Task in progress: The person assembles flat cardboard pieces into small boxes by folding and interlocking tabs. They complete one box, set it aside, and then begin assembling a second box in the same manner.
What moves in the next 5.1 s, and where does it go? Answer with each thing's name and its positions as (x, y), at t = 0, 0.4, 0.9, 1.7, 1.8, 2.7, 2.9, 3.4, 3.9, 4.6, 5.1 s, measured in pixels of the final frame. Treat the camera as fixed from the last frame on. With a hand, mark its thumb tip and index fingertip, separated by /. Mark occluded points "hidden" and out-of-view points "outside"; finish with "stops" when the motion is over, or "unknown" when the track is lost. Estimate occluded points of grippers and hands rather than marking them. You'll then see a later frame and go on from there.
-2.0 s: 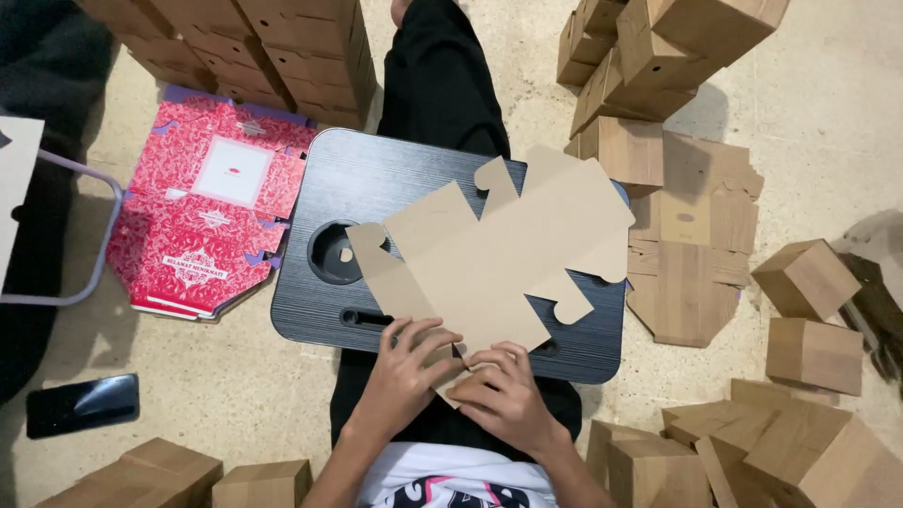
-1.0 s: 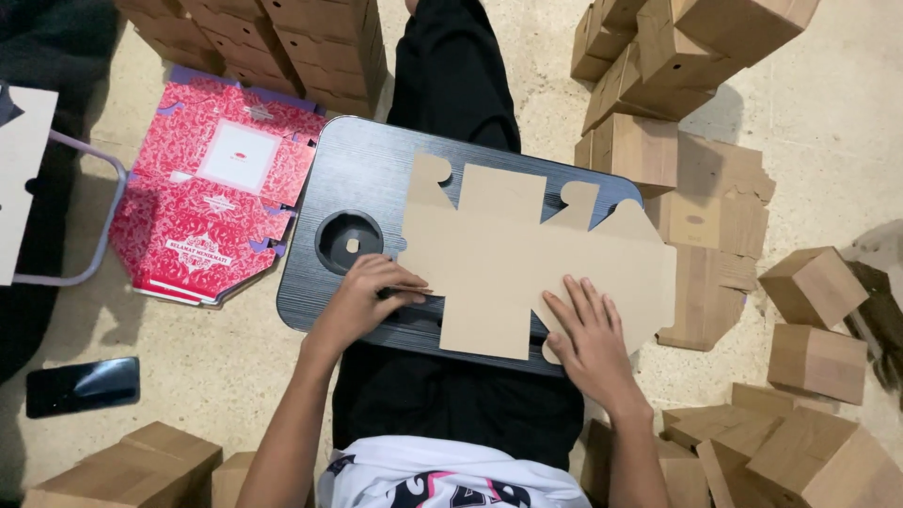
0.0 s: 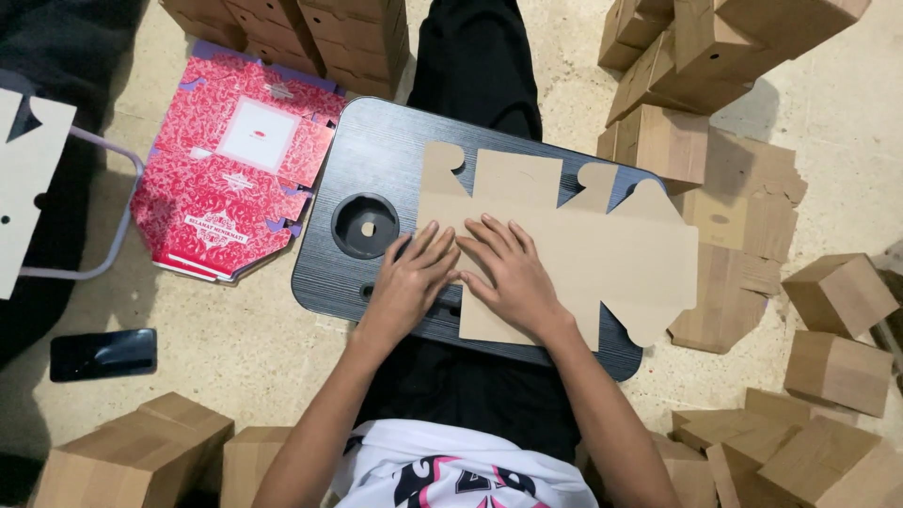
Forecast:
left hand: (462, 275)/(465, 251) (447, 260)/(443, 220) (448, 266)/(442, 229) (418, 209)/(399, 166) (412, 196)/(395, 158) (435, 212)/(440, 187) (437, 216)/(440, 187) (440, 217)/(440, 189) (427, 238)/(419, 225) (447, 316)/(470, 206) (478, 334)/(504, 298)
right hand: (458, 275)/(456, 239) (458, 273)/(456, 240) (461, 272)/(455, 243) (469, 275)/(452, 254) (462, 283)/(447, 250) (462, 262)/(452, 249) (438, 269)/(448, 210) (465, 219)/(474, 176) (533, 236)/(532, 196) (586, 351)/(583, 304) (600, 327)/(585, 301)

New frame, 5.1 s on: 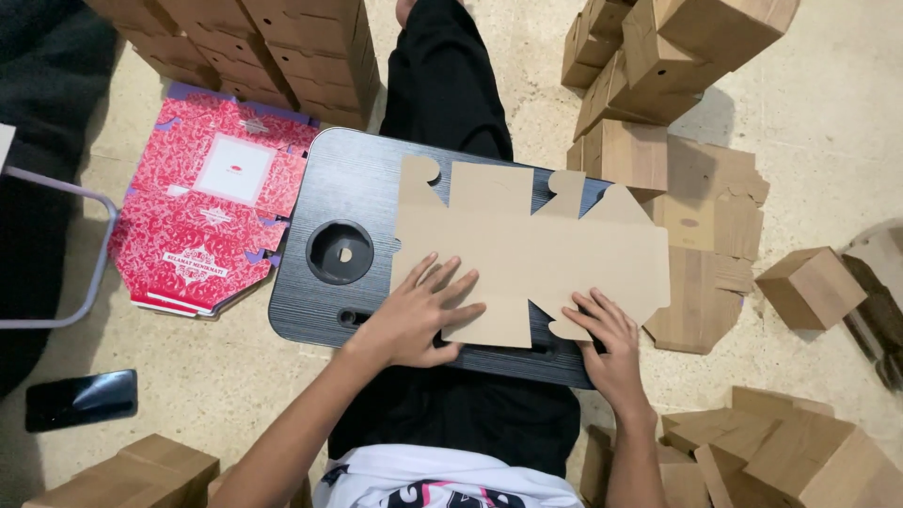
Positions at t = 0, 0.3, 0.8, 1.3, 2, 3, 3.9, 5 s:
brown cardboard box folded from a flat blank: (519, 255) (522, 250) (520, 245) (520, 241) (536, 239) stops
left hand: (459, 350)/(482, 313) (475, 313)/(480, 303) (482, 285)/(486, 282) (484, 281)/(475, 281) (483, 278)/(475, 276) (494, 280)/(495, 261) (495, 297)/(494, 288) (413, 300)/(412, 298)
right hand: (579, 335)/(562, 310) (576, 329)/(561, 309) (573, 309)/(560, 303) (581, 306)/(566, 297) (545, 283)/(535, 261) (523, 280)/(509, 247) (509, 289)/(497, 279) (514, 275)/(502, 280)

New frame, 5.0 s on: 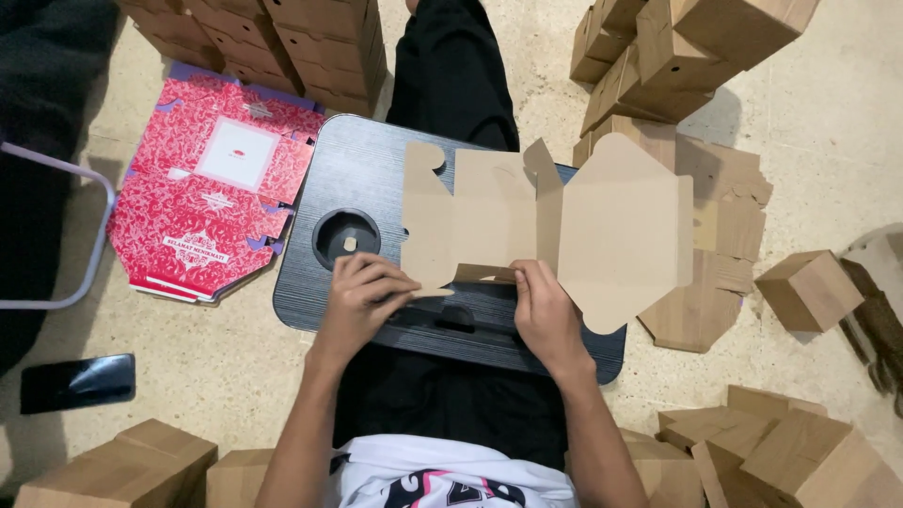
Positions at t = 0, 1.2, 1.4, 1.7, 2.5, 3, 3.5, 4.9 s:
brown cardboard box folded from a flat blank: (540, 230) (552, 227) (551, 226) (552, 227) (521, 201) (502, 207) (500, 213) (455, 232)
left hand: (418, 291)/(417, 289) (483, 271)/(485, 268) (490, 272)/(491, 269) (493, 271)/(497, 264) (472, 302)/(476, 281) (510, 326)/(509, 310) (505, 276)/(508, 269) (464, 298)/(479, 295)
right hand: (520, 269)/(508, 274) (516, 273)/(502, 270) (513, 274)/(498, 271) (514, 278)/(495, 266) (550, 258)/(523, 250) (563, 234)/(535, 224) (444, 370)/(468, 356) (525, 304)/(502, 290)

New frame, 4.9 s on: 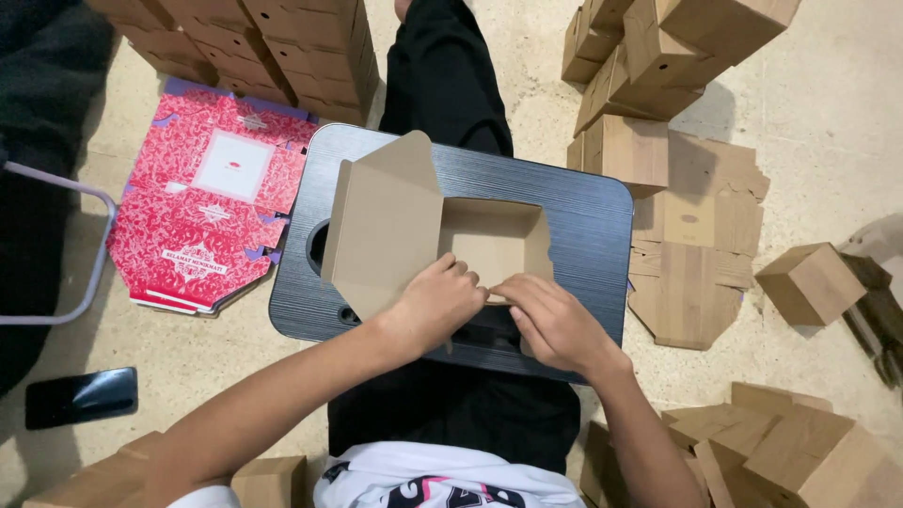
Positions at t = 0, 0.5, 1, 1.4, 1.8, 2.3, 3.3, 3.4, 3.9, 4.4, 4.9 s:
brown cardboard box folded from a flat blank: (444, 237) (447, 231) (452, 232) (451, 231) (452, 228) (445, 226) (443, 232) (445, 229) (452, 220) (456, 216) (460, 213)
left hand: (457, 302)/(471, 298) (468, 280)/(471, 278) (477, 280)/(476, 275) (481, 280)/(478, 274) (480, 281)/(479, 272) (418, 351)/(458, 301) (458, 285)/(461, 267) (459, 282)/(467, 267) (463, 282)/(474, 270) (468, 277)/(477, 273) (475, 279)/(491, 254)
right hand: (515, 307)/(492, 293) (531, 324)/(522, 316) (540, 285)/(540, 268) (528, 283)/(520, 267) (517, 287)/(502, 272) (505, 281)/(509, 282) (500, 280)/(501, 285) stops

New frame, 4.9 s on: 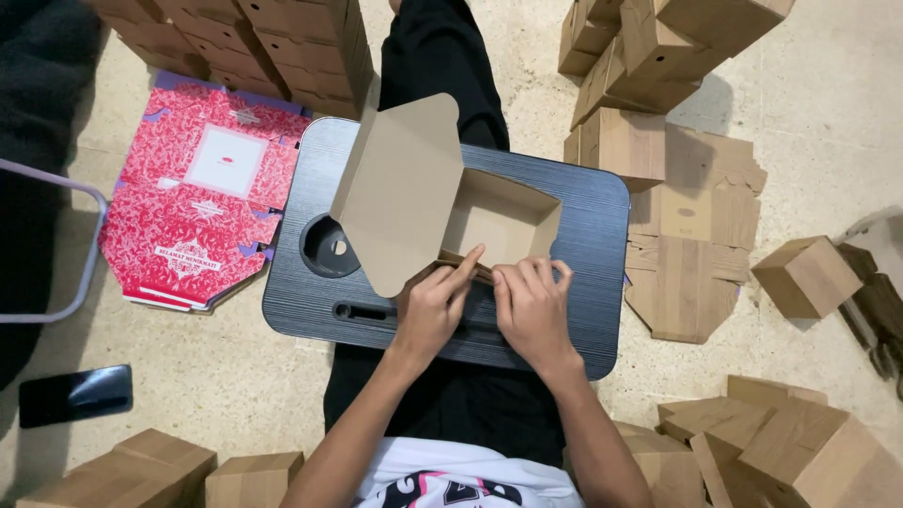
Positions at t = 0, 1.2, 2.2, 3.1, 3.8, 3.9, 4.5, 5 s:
brown cardboard box folded from a flat blank: (454, 209) (499, 207) (505, 244) (503, 249) (514, 241) (514, 242) (501, 241) (502, 238)
left hand: (469, 276)/(485, 251) (460, 222)/(435, 184) (435, 208)/(457, 208) (456, 288)/(453, 237) (463, 273)/(474, 228) (471, 301)/(473, 231) (470, 286)/(476, 254) (476, 285)/(471, 255)
right hand: (495, 275)/(493, 279) (549, 240)/(556, 220) (596, 236)/(604, 228) (549, 280)/(559, 235) (582, 278)/(573, 237) (581, 281)/(570, 242) (540, 290)/(542, 266) (543, 278)/(554, 241)

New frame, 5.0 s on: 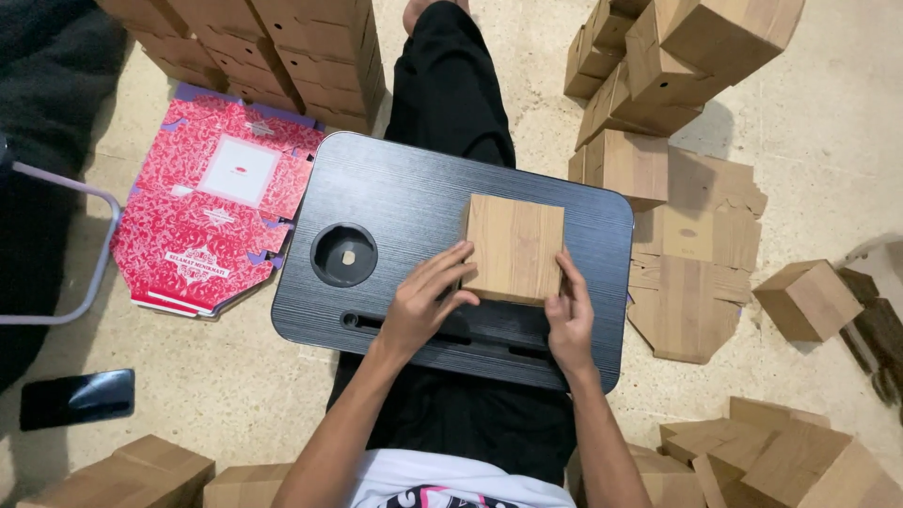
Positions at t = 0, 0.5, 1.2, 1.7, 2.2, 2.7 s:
brown cardboard box folded from a flat blank: (512, 251) (518, 249) (527, 236) (534, 229) (665, 168) (675, 160)
left hand: (486, 296)/(483, 267) (474, 271)/(477, 256) (478, 223)/(472, 173) (508, 257)/(481, 178) (453, 281)/(455, 239) (438, 319)/(441, 299)
right hand: (551, 292)/(562, 256) (579, 274)/(595, 234) (587, 247)/(580, 199) (574, 258)/(563, 227) (711, 214)/(680, 215) (725, 176)/(710, 180)

